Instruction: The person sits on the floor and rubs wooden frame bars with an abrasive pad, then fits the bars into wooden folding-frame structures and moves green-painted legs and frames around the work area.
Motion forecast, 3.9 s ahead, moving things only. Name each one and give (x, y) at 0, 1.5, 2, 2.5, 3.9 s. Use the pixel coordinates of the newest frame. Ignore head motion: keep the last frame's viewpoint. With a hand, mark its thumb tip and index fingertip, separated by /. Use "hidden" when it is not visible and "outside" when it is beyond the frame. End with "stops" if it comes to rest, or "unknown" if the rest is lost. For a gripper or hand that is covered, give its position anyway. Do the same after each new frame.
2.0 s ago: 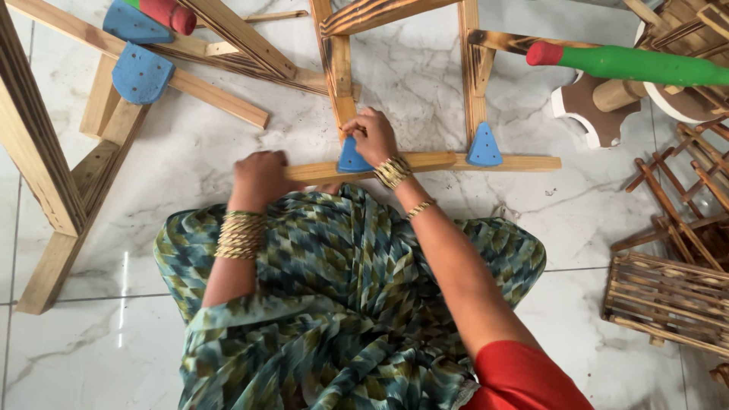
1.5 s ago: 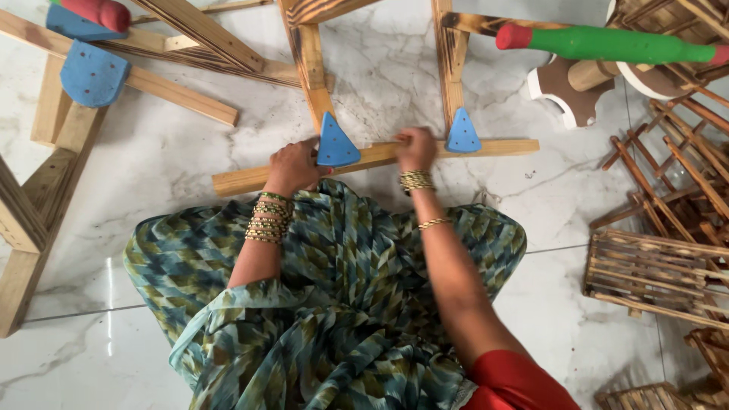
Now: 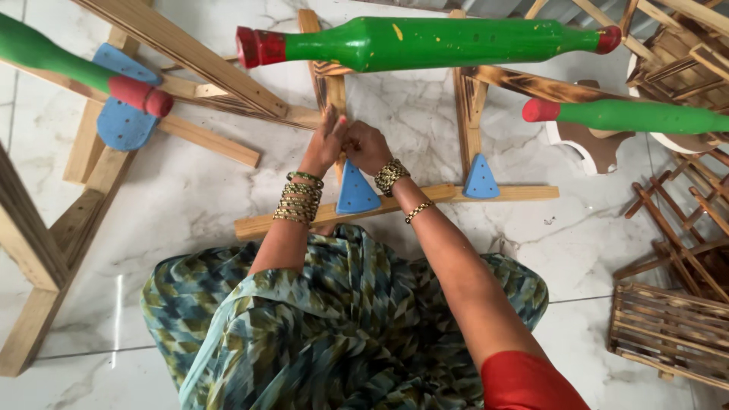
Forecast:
wooden walker frame with glossy green handle and blue triangle plate: (335, 114) (338, 128) (340, 128) (339, 122) (338, 118)
small orange abrasive pad: (346, 143) hidden (354, 108) (352, 134) (392, 192)
left hand: (349, 110)/(335, 95) (322, 91)/(329, 88) (336, 98)/(329, 84) (343, 89)/(323, 81) (367, 155)/(357, 124)
right hand: (340, 135)/(338, 133) (341, 86)/(338, 79) (341, 83)/(344, 76) (345, 136)/(349, 131) (410, 197)/(404, 188)

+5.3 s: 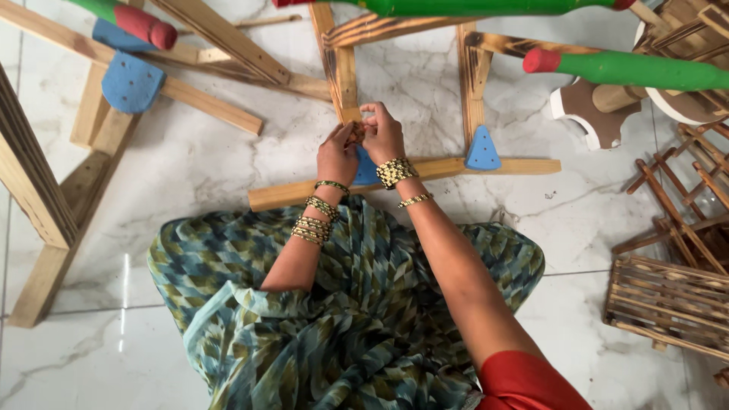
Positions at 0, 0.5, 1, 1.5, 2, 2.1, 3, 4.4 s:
small orange abrasive pad: (358, 130) (348, 171) (361, 149) (436, 88) outside outside outside outside
left hand: (356, 136)/(353, 113) (353, 175)/(344, 177) (364, 157)/(367, 142) outside outside outside outside (254, 1)/outside
right hand: (365, 122)/(360, 106) (364, 150)/(365, 132) (372, 150)/(367, 126) outside outside outside outside outside

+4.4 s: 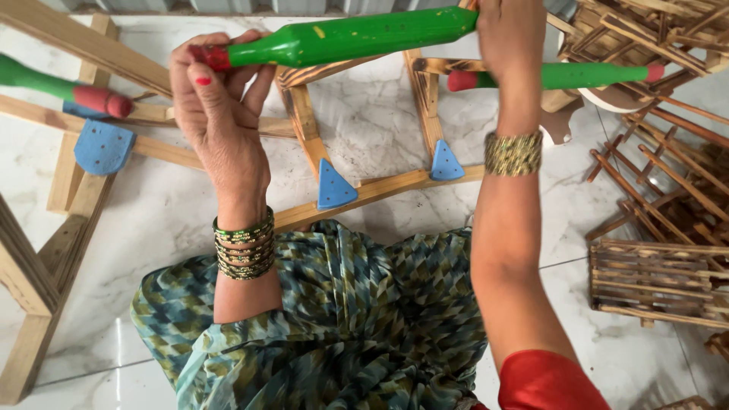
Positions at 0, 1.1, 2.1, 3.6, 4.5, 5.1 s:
wooden walker frame with glossy green handle and blue triangle plate: (305, 123) (301, 123) (305, 123) (279, 118) (279, 127) (297, 124)
left hand: (194, 69)/(218, 52) (207, 71)/(207, 19) (214, 56)/(218, 31) (229, 79)/(236, 57) (234, 82)/(237, 60) (223, 66)/(226, 43)
right hand: outside/(486, 4) (412, 24)/outside (474, 10)/outside (295, 112)/(287, 90) (278, 108)/(273, 112) (320, 193)/(317, 195)

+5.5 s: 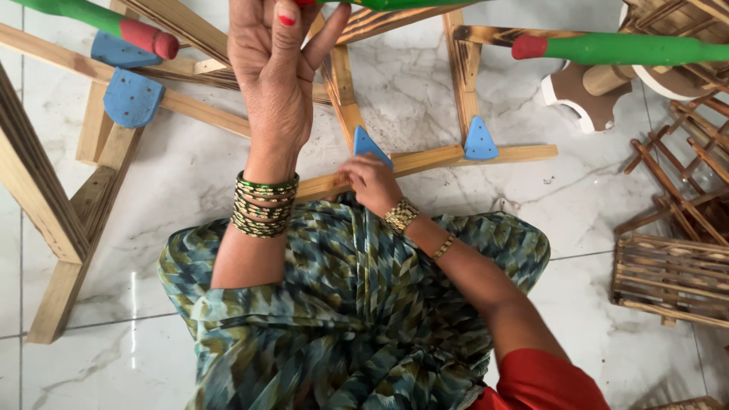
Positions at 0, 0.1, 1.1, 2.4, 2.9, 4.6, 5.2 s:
wooden walker frame with glossy green handle and blue triangle plate: (342, 91) (341, 92) (351, 87) (340, 92) (344, 80) (340, 66) (332, 70)
small orange abrasive pad: (342, 179) hidden hidden (432, 152) (467, 150) (429, 122) (396, 129)
left hand: (287, 11)/outside (287, 12)/outside (291, 20)/outside (369, 187)/(344, 145) (378, 176)/(352, 132) (363, 147)/(345, 109) (359, 161)/(338, 120)
right hand: (352, 176)/(341, 173) (341, 169)/(337, 169) (362, 129)/(358, 134) (433, 152)/(432, 148) (471, 151)/(481, 133) (434, 140)/(436, 123) (419, 136)/(407, 122)

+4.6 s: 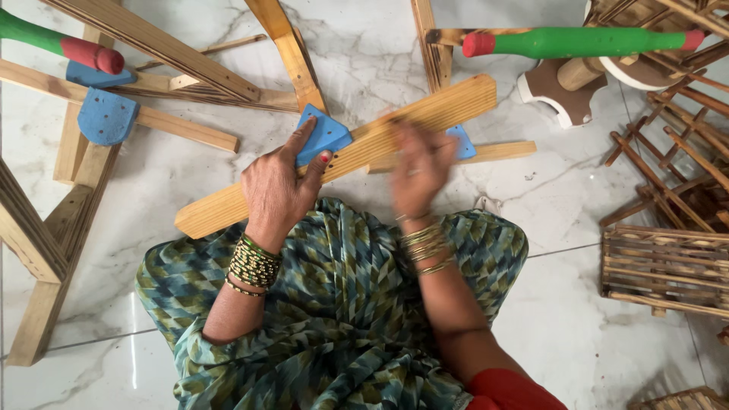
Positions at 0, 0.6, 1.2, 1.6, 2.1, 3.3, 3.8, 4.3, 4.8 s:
wooden walker frame with glossy green handle and blue triangle plate: (302, 74) (296, 79) (291, 71) (290, 77) (309, 106) (323, 124) (322, 124) (323, 125) (320, 160)
small orange abrasive pad: (395, 125) (361, 134) (494, 78) (347, 145) (345, 171) (403, 114) (347, 32) (453, 68) (508, 65)
left hand: (331, 153)/(312, 116) (329, 167)/(306, 127) (322, 152)/(299, 117) (327, 164)/(295, 124) (340, 206)/(303, 158) (348, 220)/(318, 183) (349, 220)/(321, 187) stops
right hand: (403, 143)/(402, 125) (385, 140)/(371, 126) (481, 108)/(494, 99) (366, 165)/(364, 147) (348, 169)/(340, 160) (422, 138)/(419, 118) (382, 81)/(379, 57) (477, 86)/(470, 62) (230, 27)/(265, 31)

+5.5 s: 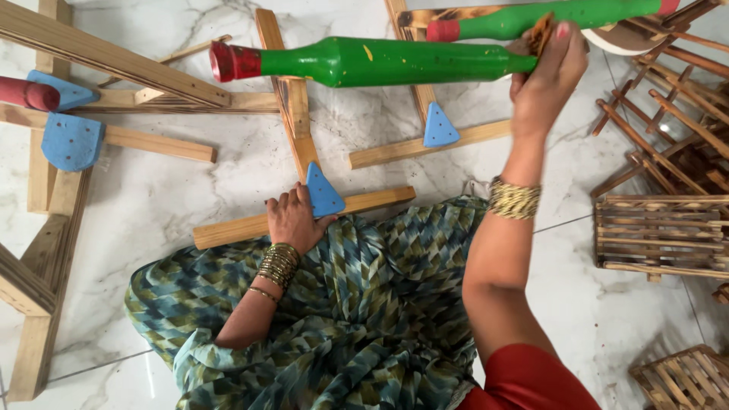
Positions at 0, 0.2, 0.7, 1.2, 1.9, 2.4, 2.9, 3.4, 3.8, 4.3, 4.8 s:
wooden walker frame with glossy green handle and blue triangle plate: (298, 125) (300, 125) (303, 127) (304, 105) (302, 114) (319, 117) (338, 116) (342, 115) (334, 118) stops
small orange abrasive pad: (539, 36) (545, 38) (553, 47) (524, 33) (385, 133) (372, 77) (321, 60) (281, 47) (288, 45) (294, 43) (285, 37)
left hand: (334, 219)/(298, 183) (336, 220)/(298, 183) (335, 220)/(302, 186) (297, 211)/(276, 174) (270, 181)/(254, 125) (322, 152)/(298, 137) (316, 155)/(298, 139) (312, 160)/(302, 150) (317, 160)/(299, 145) (317, 165)/(299, 153) (315, 162)/(303, 155)
right hand: (570, 29)/(536, 42) (564, 21)/(535, 53) (584, 41)/(542, 54) (535, 29)/(509, 53) (383, 125)/(352, 107) (409, 55)/(344, 58) (308, 82)/(342, 42) (271, 76)/(286, 22) (354, 64)/(346, 50) (323, 55)/(300, 46) (313, 54)/(285, 26)

